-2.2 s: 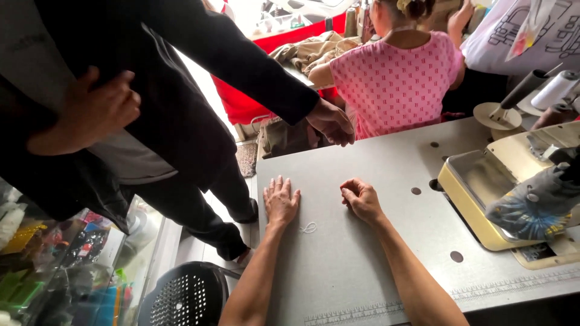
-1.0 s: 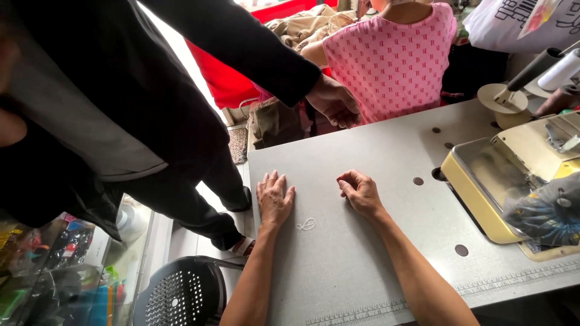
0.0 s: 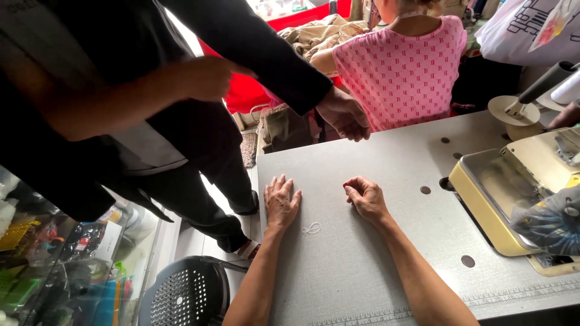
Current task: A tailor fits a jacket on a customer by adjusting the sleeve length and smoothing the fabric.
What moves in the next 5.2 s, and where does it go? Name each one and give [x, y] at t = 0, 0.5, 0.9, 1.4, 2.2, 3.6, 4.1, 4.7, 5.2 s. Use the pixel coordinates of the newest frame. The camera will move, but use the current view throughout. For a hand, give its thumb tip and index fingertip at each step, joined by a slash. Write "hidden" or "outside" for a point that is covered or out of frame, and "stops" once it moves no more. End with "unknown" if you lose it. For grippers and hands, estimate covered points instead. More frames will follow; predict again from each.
black jacket: [168, 54] [168, 54] [168, 54] [168, 54] [168, 54] [168, 54] [168, 54] [168, 54] [115, 123]
small red tailor's chalk: [344, 186] [347, 190] [351, 201] [353, 200] [349, 200] [351, 200] [343, 195] [346, 188] [348, 190]
left hand: [300, 192]/[292, 181] [314, 203]/[300, 185] [354, 263]/[329, 231] [350, 260]/[329, 230] [335, 255]/[325, 231] [338, 255]/[326, 230] [332, 203]/[324, 190] [305, 175]/[311, 173] [238, 96]/[224, 91]
right hand: [346, 187]/[343, 185] [348, 191]/[346, 189] [353, 203]/[352, 203] [354, 203]/[353, 204] [351, 200]/[349, 202] [350, 202]/[350, 203] [344, 197]/[344, 195] [347, 192]/[346, 192] [348, 193]/[347, 193]

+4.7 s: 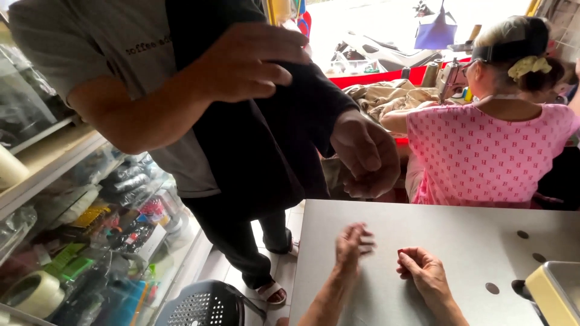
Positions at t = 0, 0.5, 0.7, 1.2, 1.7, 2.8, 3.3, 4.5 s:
black jacket: [254, 131] [243, 146] [237, 150] [234, 82] [246, 86] [251, 105] [242, 110] [239, 153]
left hand: [361, 227]/[367, 226] [330, 145]/[320, 138] [312, 149]/[316, 147] [319, 153]/[316, 158] [321, 156]/[323, 167] [324, 152]/[325, 150] [318, 156]/[318, 148] [368, 222]/[376, 223]
right hand: [401, 255]/[399, 255] [402, 257]/[400, 257] [403, 257]/[401, 256] [405, 258]/[403, 256] [348, 226]/[355, 227] [337, 160]/[347, 180] [341, 167]/[354, 180] [395, 249]/[400, 254]

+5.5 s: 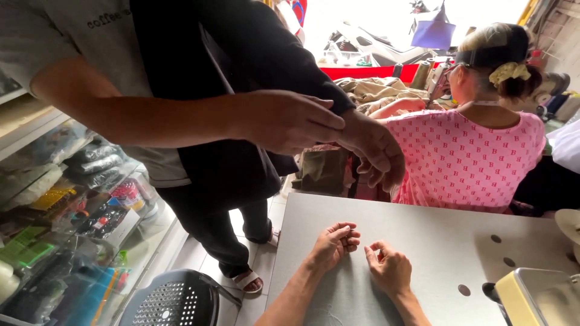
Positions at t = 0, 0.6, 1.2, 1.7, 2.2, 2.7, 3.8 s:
right hand: [366, 249]/[370, 253] [365, 250]/[369, 254] [376, 242]/[375, 247] [390, 241]/[385, 238] [389, 241]/[381, 246] [392, 241]/[381, 245] [407, 259]/[410, 257]

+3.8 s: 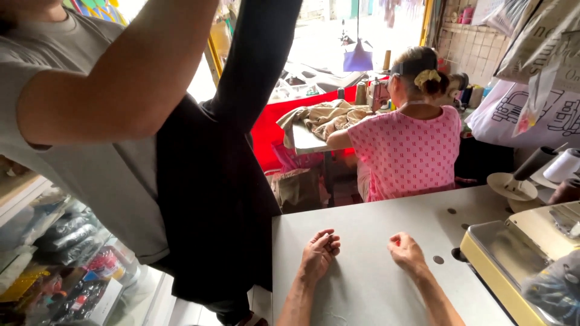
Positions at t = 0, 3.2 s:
black jacket: [217, 181] [318, 163]
left hand: [328, 235]/[332, 231] [311, 201]/[307, 193]
right hand: [388, 243]/[390, 241] [427, 62]/[429, 52]

